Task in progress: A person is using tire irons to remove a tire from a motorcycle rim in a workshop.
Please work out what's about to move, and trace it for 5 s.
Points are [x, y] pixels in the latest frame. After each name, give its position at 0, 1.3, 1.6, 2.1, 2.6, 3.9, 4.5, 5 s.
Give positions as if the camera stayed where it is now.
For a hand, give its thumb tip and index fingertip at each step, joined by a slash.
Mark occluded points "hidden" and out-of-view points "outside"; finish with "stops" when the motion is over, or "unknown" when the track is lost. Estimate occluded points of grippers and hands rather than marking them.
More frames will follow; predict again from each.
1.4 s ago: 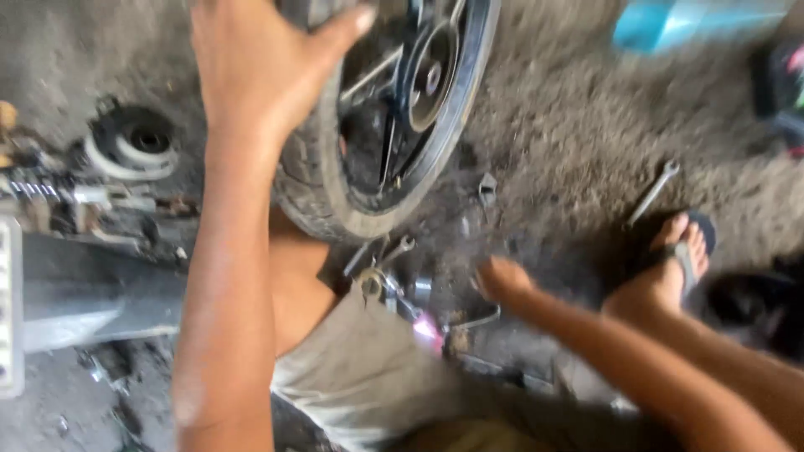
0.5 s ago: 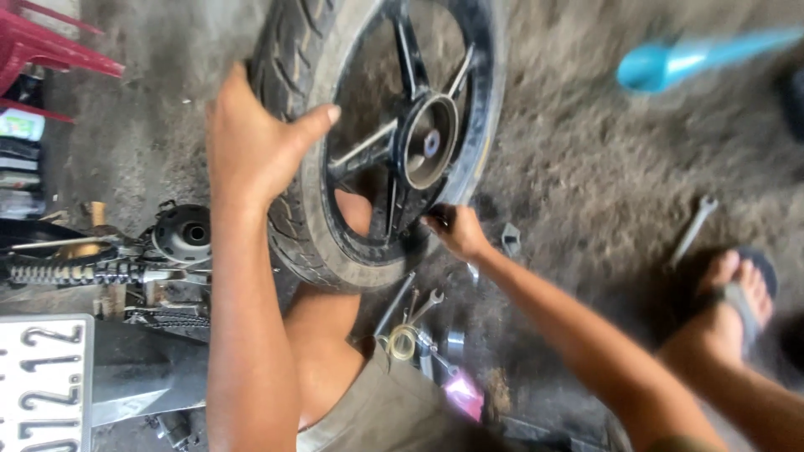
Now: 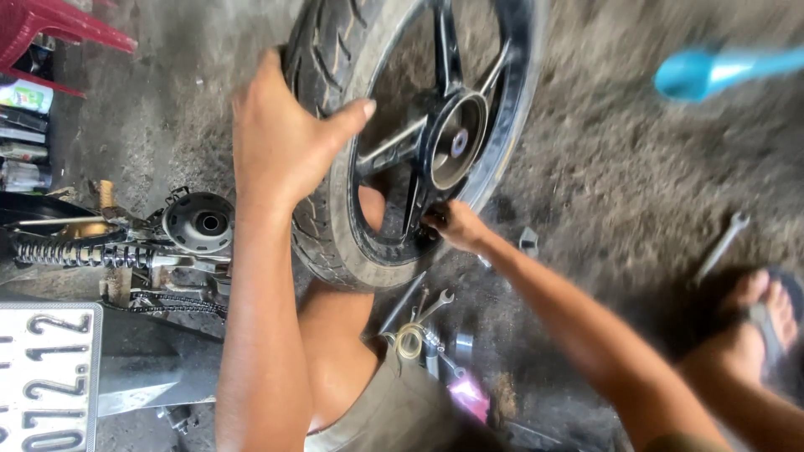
motorcycle wheel with tire: [440, 136] [445, 143] [446, 143] [448, 144] [461, 124] [454, 127] [460, 140] [454, 146]
left hand: [373, 105]/[310, 68] [377, 110]/[274, 56] [379, 110]/[272, 55] [377, 114]/[297, 61] [342, 89]/[295, 40] [331, 107]/[293, 57] [370, 115]/[277, 52] [368, 113]/[300, 60]
right hand: [425, 221]/[425, 227] [422, 231]/[439, 231] [431, 237]/[443, 227] [429, 232]/[436, 233] [419, 210]/[415, 220] [415, 203]/[407, 210] [408, 212]/[409, 218] [407, 213]/[412, 216]

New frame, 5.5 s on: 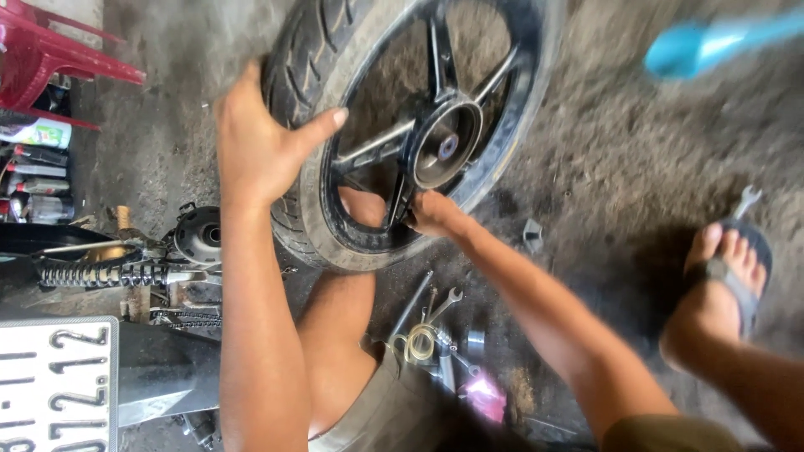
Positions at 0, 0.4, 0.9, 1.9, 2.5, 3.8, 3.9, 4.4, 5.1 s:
slim metal hand tool: hidden hidden hidden hidden hidden hidden hidden [472, 235] [456, 251]
right hand: [407, 220]/[410, 208] [410, 222]/[412, 211] [415, 220]/[418, 228] [425, 226]/[416, 230] [427, 230]/[420, 225] [425, 223]/[423, 229] [421, 224]/[423, 233] [424, 220]/[423, 231] [417, 228]/[413, 224]

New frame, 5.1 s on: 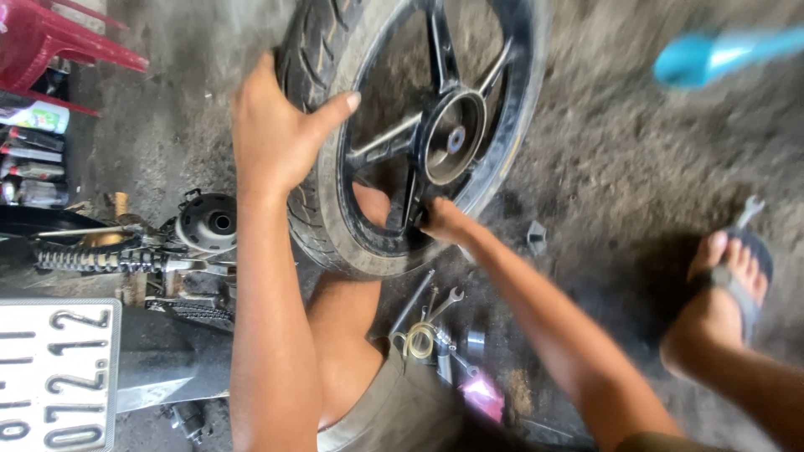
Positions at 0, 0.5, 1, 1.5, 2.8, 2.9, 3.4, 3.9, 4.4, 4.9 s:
slim metal hand tool: [462, 249] hidden hidden hidden [536, 282] [523, 270] [464, 227] [432, 211] hidden hidden
left hand: [360, 93]/[303, 57] [359, 92]/[301, 55] [359, 93]/[301, 53] [359, 93]/[306, 59] [356, 96]/[304, 62] [357, 94]/[310, 64] [361, 94]/[308, 61] [367, 93]/[279, 45] [354, 99]/[305, 75] [358, 105]/[301, 79]
right hand: [424, 224]/[420, 221] [425, 224]/[420, 216] [423, 226]/[419, 216] [424, 224]/[419, 211] [492, 249]/[491, 245] [483, 244]/[480, 236] [462, 218]/[463, 217] [428, 213]/[428, 219] [439, 226]/[440, 213] [426, 224]/[437, 218]

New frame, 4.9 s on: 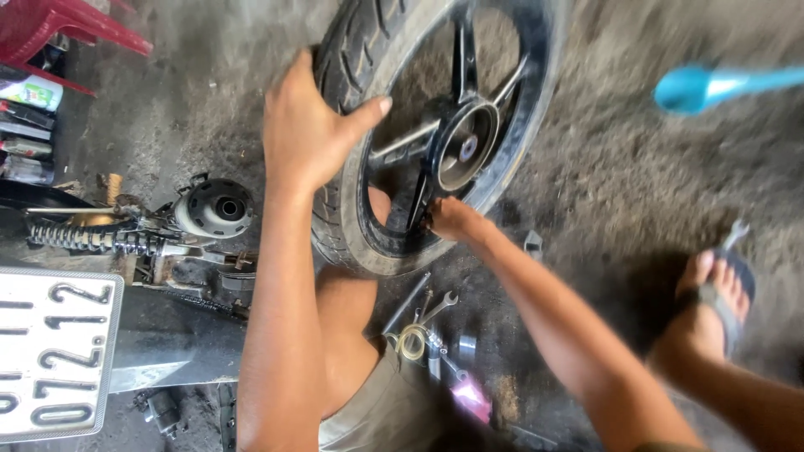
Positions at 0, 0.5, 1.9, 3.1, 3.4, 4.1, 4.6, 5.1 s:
left hand: [389, 99]/[333, 70] [396, 95]/[335, 58] [393, 96]/[305, 44] [396, 96]/[317, 48] [396, 95]/[316, 45] [392, 95]/[309, 45] [399, 105]/[339, 72] [401, 107]/[332, 66]
right hand: [430, 226]/[440, 221] [425, 218]/[432, 229] [436, 232]/[446, 218] [452, 228]/[431, 213] [426, 219]/[425, 209] [452, 229]/[439, 216] [451, 238]/[447, 223] [452, 236]/[431, 229]

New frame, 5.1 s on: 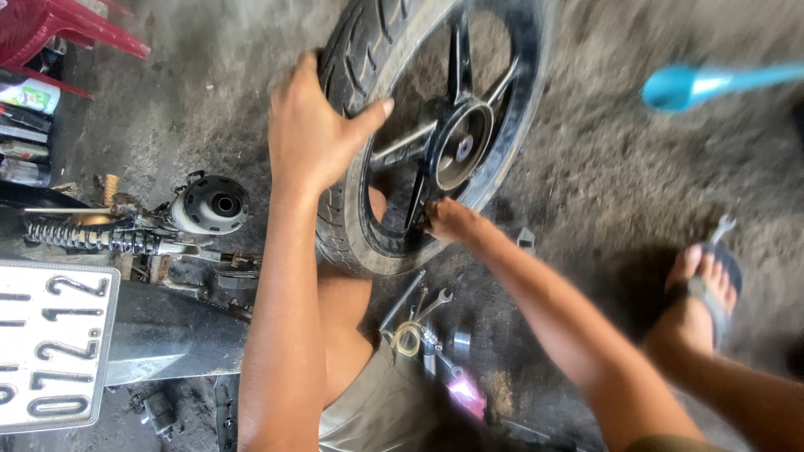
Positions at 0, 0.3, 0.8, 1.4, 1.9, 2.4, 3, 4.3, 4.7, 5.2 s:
left hand: [391, 101]/[323, 61] [389, 99]/[326, 62] [389, 96]/[320, 52] [391, 97]/[324, 58] [389, 97]/[310, 47] [390, 96]/[336, 67] [390, 95]/[328, 58] [388, 94]/[334, 68] [388, 94]/[328, 62] [390, 95]/[324, 58]
right hand: [446, 232]/[425, 225] [434, 235]/[438, 226] [434, 234]/[433, 222] [432, 232]/[433, 221] [428, 232]/[434, 225] [426, 232]/[427, 214] [429, 233]/[431, 218] [430, 231]/[426, 204] [437, 232]/[431, 216] [446, 235]/[446, 226]

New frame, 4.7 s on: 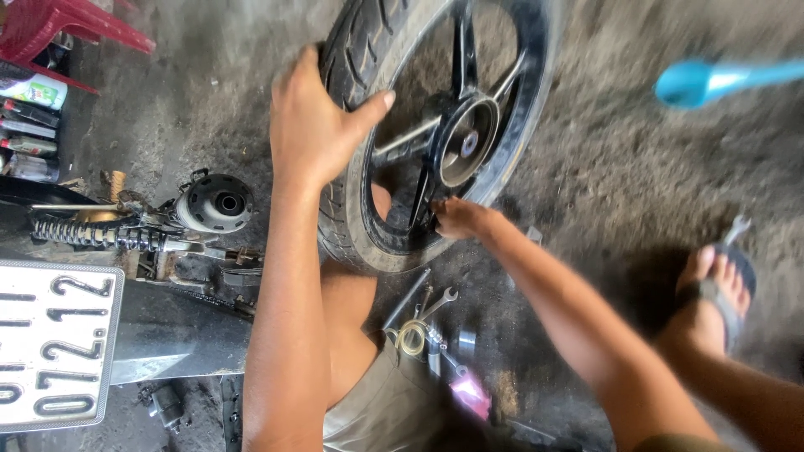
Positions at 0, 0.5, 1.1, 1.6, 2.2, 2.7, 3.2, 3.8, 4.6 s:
left hand: [391, 92]/[331, 59] [394, 93]/[326, 54] [393, 92]/[326, 55] [394, 92]/[310, 44] [398, 95]/[315, 47] [400, 94]/[317, 46] [399, 94]/[323, 51] [400, 93]/[331, 55] [398, 94]/[315, 48]
right hand: [441, 231]/[435, 215] [451, 234]/[450, 225] [451, 232]/[441, 219] [453, 231]/[450, 227] [459, 238]/[451, 225] [430, 234]/[435, 218] [429, 231]/[432, 215] [443, 233]/[431, 213] [444, 236]/[447, 228]

